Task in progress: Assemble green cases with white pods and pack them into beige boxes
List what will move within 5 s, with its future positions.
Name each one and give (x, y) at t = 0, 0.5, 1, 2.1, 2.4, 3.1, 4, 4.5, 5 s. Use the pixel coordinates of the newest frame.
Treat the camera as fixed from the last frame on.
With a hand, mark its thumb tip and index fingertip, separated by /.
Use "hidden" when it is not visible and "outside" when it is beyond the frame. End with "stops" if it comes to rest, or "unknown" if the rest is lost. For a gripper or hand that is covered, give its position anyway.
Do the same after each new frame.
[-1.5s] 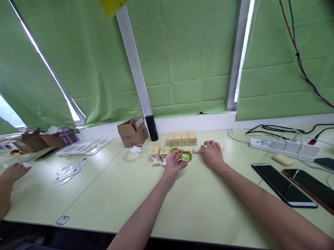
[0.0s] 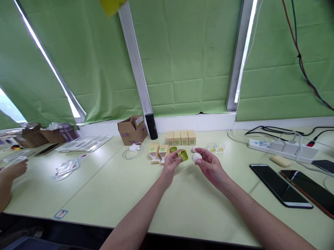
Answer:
green case: (183, 156) (185, 157) (187, 159) (189, 160) (189, 160) (190, 159) (188, 155) (188, 159) (188, 160)
white pod: (197, 158) (195, 157) (193, 159) (194, 160) (194, 160) (195, 159) (191, 159) (192, 160) (191, 162)
left hand: (182, 158)/(183, 150) (184, 158)/(184, 152) (187, 160)/(186, 154) (191, 163)/(188, 157) (191, 162)/(188, 156) (192, 163)/(190, 155) (190, 160)/(189, 151) (188, 159)/(191, 153) (189, 161)/(192, 153)
right hand: (197, 160)/(197, 151) (196, 157)/(197, 153) (193, 159)/(195, 155) (193, 158)/(190, 155) (193, 158)/(191, 155) (194, 157)/(192, 155) (192, 164)/(190, 153) (195, 164)/(188, 157) (195, 165)/(188, 158)

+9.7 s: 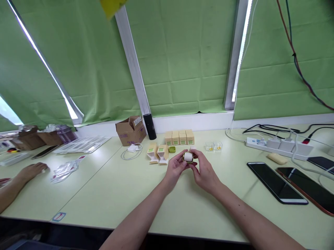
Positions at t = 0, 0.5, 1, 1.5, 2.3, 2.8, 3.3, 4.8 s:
green case: (187, 158) (189, 157) (191, 157) (191, 159) (184, 156) (174, 154) stops
white pod: (188, 157) (189, 152) hidden hidden (187, 160) (177, 153) stops
clear plastic cover with yellow spot: (218, 147) (218, 147) (218, 147) (218, 147) (218, 147) (218, 146) (223, 146) (193, 155)
left hand: (188, 163)/(189, 150) (185, 158)/(185, 150) (185, 160)/(186, 153) (190, 164)/(190, 153) (184, 159)/(186, 158) (173, 154)/(172, 156) (173, 154)/(172, 154) (170, 153)/(170, 155)
right hand: (192, 163)/(189, 152) (192, 158)/(194, 154) (196, 153)/(192, 153) (196, 152)/(195, 164) (200, 150)/(196, 160) (218, 150)/(219, 143) (222, 149)/(220, 148) (198, 152)/(196, 147)

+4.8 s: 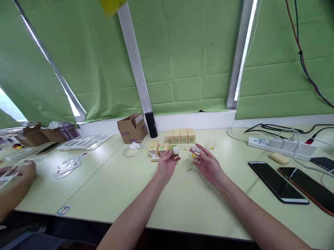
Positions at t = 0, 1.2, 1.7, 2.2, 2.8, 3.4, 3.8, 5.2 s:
green case: (174, 153) (175, 150) (178, 150) (183, 152) (185, 153) (186, 154) (186, 155) (190, 153)
white pod: (176, 150) (179, 152) (182, 152) (185, 156) (187, 157) hidden hidden hidden
clear plastic cover with yellow spot: (194, 153) (196, 156) (192, 157) (189, 159) (189, 160) (189, 159) (188, 159) (190, 157)
left hand: (172, 151)/(171, 152) (176, 153)/(175, 153) (179, 153)/(180, 151) (182, 154)/(183, 153) (185, 156)/(185, 153) (187, 157)/(186, 154) (187, 157)/(186, 154) (189, 160)/(186, 150)
right hand: (199, 151)/(197, 145) (200, 151)/(197, 150) (195, 157)/(195, 152) (192, 161)/(191, 155) (191, 161)/(191, 155) (191, 162)/(190, 156) (191, 162)/(190, 156) (193, 157)/(192, 149)

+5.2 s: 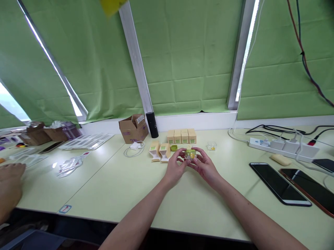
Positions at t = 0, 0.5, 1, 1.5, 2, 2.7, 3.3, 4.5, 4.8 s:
green case: (190, 153) (193, 152) (191, 153) (187, 155) (187, 157) (189, 163) stops
clear plastic cover with yellow spot: (190, 157) (193, 156) (191, 156) (189, 158) (189, 159) (190, 168) stops
beige box with green label: (164, 151) (164, 151) (164, 151) (164, 151) (164, 151) (164, 151) (164, 151) (162, 146) (166, 143)
left hand: (189, 160)/(187, 150) (187, 158)/(184, 151) (189, 159)/(186, 150) (190, 163)/(187, 152) (191, 165)/(188, 152) (192, 169)/(189, 158) (171, 156)/(171, 153) (168, 154)/(171, 152) (170, 152)/(173, 147)
right hand: (194, 157)/(193, 149) (198, 155)/(194, 151) (196, 157)/(195, 149) (198, 156)/(196, 149) (204, 149)/(204, 148) (201, 153)/(202, 152) stops

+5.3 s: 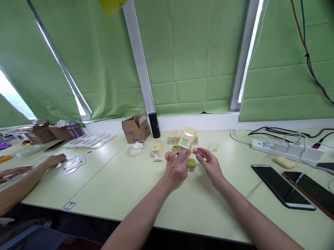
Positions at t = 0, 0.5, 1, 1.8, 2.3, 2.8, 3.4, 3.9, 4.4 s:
beige box with green label: (187, 140) (200, 146) (192, 158) (191, 160) (192, 152) (191, 150) (194, 152) stops
left hand: (186, 161)/(191, 152) (191, 167)/(200, 163) (187, 162)/(185, 150) (189, 165)/(186, 154) (189, 163)/(187, 150) (187, 157)/(181, 146) (191, 163)/(188, 151) (191, 164)/(191, 153) (188, 159)/(187, 151)
right hand: (197, 154)/(197, 150) (200, 154)/(199, 149) (201, 162)/(197, 155) (195, 164)/(201, 147) (196, 162)/(200, 150) (199, 157)/(202, 151) (201, 155)/(197, 151) (202, 155)/(197, 150) (200, 158)/(195, 150)

